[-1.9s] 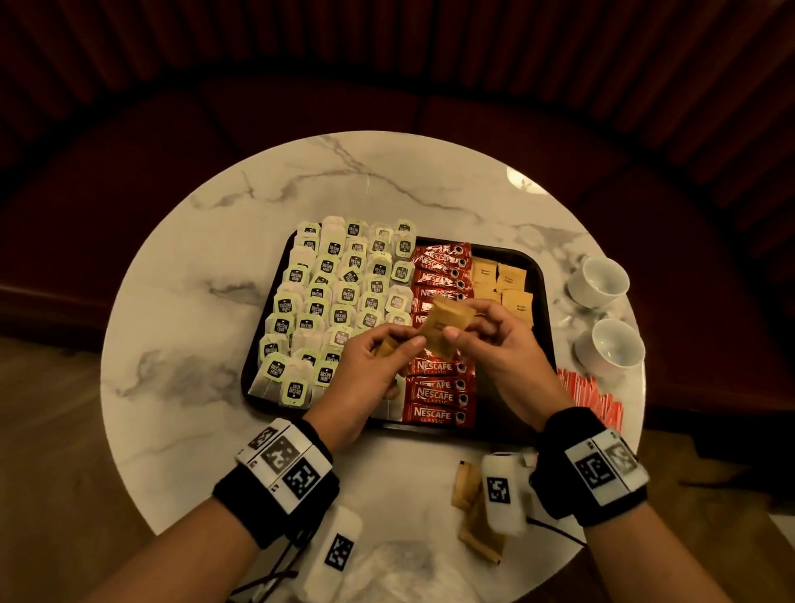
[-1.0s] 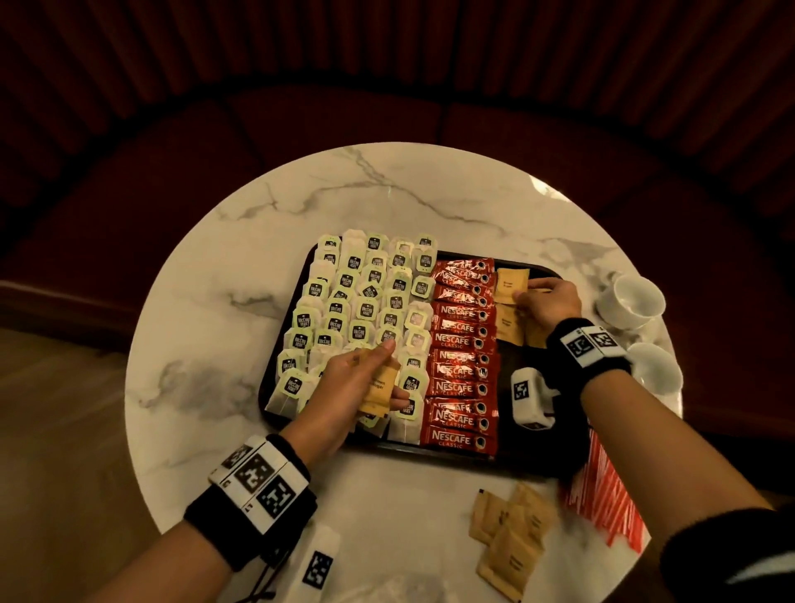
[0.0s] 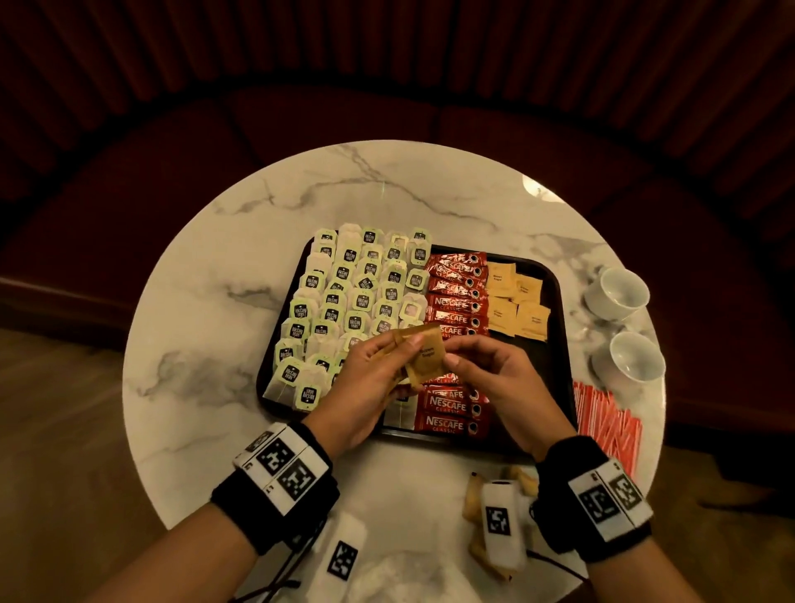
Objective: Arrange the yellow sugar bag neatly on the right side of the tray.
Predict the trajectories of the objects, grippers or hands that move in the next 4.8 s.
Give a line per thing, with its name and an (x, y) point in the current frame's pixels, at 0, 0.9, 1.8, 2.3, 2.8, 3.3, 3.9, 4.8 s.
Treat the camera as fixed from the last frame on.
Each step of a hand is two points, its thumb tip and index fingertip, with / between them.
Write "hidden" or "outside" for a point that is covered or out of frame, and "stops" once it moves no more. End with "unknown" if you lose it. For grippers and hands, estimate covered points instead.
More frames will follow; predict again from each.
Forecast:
yellow sugar packet: (425, 354) (528, 286) stops
yellow sugar packet: hidden (389, 379) (427, 354) (451, 362) (521, 311) (508, 316) stops
stack of yellow sugar packets: (487, 522) (487, 522) (487, 522) (487, 522) (487, 522) (487, 522) (517, 540) (470, 509)
left hand: (417, 337)/(430, 332) (401, 342)/(409, 342) (419, 343)/(412, 343) (440, 372)/(438, 361) (460, 412)/(459, 393) (472, 444)/(471, 424) (506, 531)/(504, 473) (468, 488)/(471, 461)
right hand: (448, 359)/(441, 348) (537, 289)/(535, 286) (441, 356)/(432, 349) (456, 374)/(454, 355) (527, 314)/(530, 307) (515, 309)/(522, 311) (515, 510)/(509, 469) (560, 419)/(552, 412)

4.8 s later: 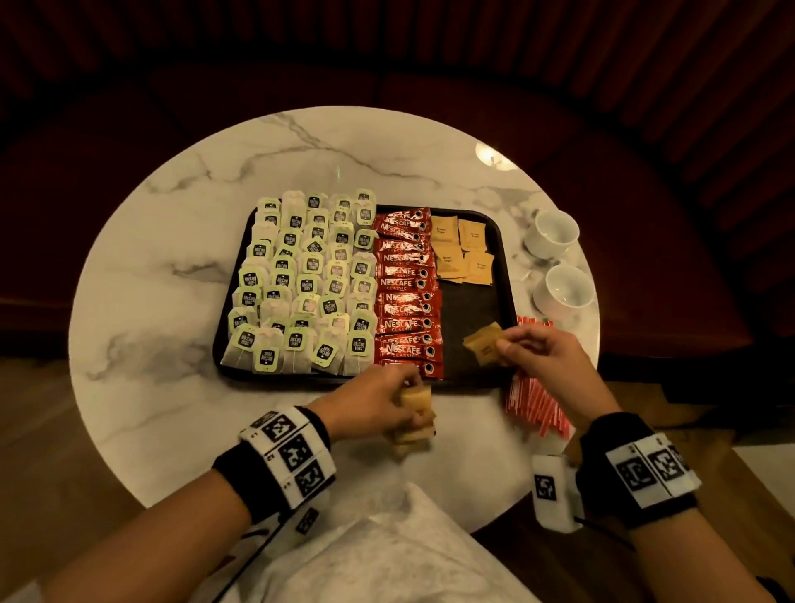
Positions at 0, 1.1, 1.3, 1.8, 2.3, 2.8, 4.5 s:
stack of yellow sugar packets: (415, 415) (381, 317) (379, 323) (382, 323) (361, 309) (365, 305) hidden
yellow sugar packet: (486, 343) (478, 272) (477, 262) stops
yellow sugar packet: hidden hidden (379, 301) (416, 303) (474, 235) (467, 228) hidden
left hand: (426, 416)/(426, 393) (395, 323)/(387, 294) (382, 302)/(386, 293) (390, 311)/(393, 293) (367, 317)/(367, 286) (361, 311)/(369, 279) unknown
right hand: (503, 344)/(495, 339) (432, 263)/(432, 265) (405, 313)/(401, 315) (434, 304)/(431, 292) (486, 239)/(486, 233) (473, 232)/(471, 228) unknown

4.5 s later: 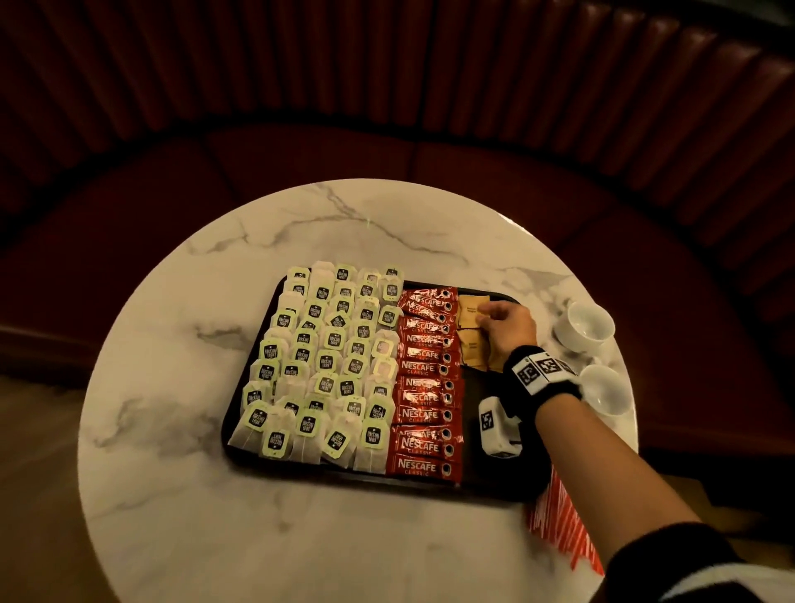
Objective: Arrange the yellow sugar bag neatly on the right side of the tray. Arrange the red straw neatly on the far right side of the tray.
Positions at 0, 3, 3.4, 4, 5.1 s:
bunch of red straws: hidden hidden (459, 409) (382, 407) (404, 397)

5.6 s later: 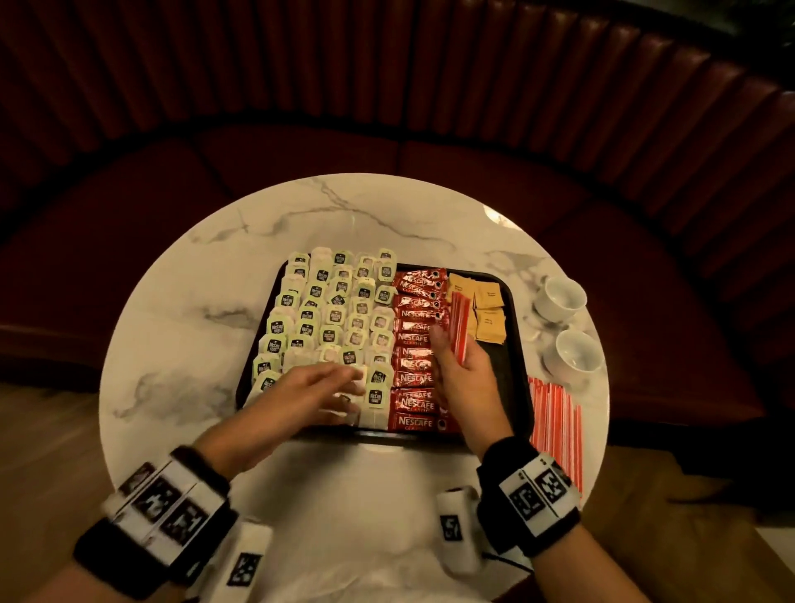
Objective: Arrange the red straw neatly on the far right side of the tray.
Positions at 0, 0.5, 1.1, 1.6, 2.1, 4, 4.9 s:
bunch of red straws: (457, 342) hidden hidden (495, 387) stops

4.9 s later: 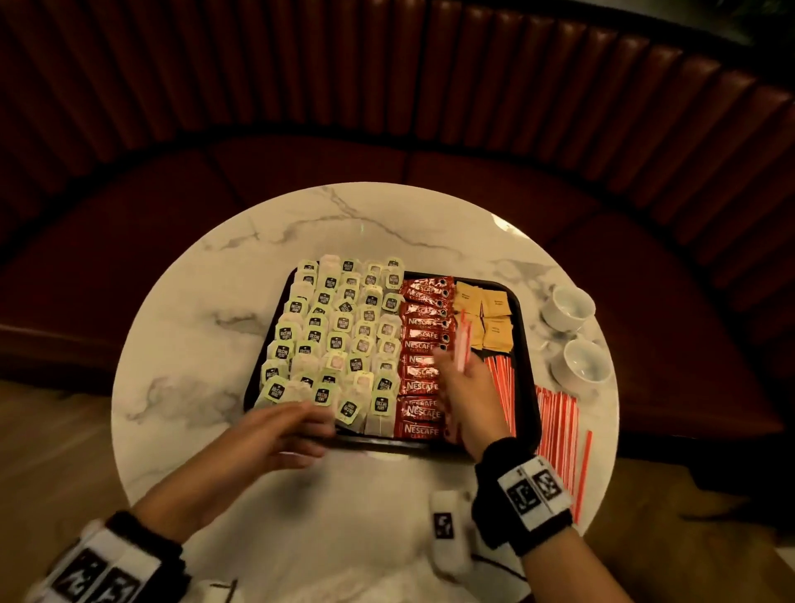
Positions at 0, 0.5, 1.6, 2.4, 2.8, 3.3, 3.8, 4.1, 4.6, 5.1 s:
bunch of red straws: (460, 367) hidden (473, 398) stops
bunch of red straws: hidden hidden hidden (565, 450) hidden hidden hidden hidden hidden (513, 403)

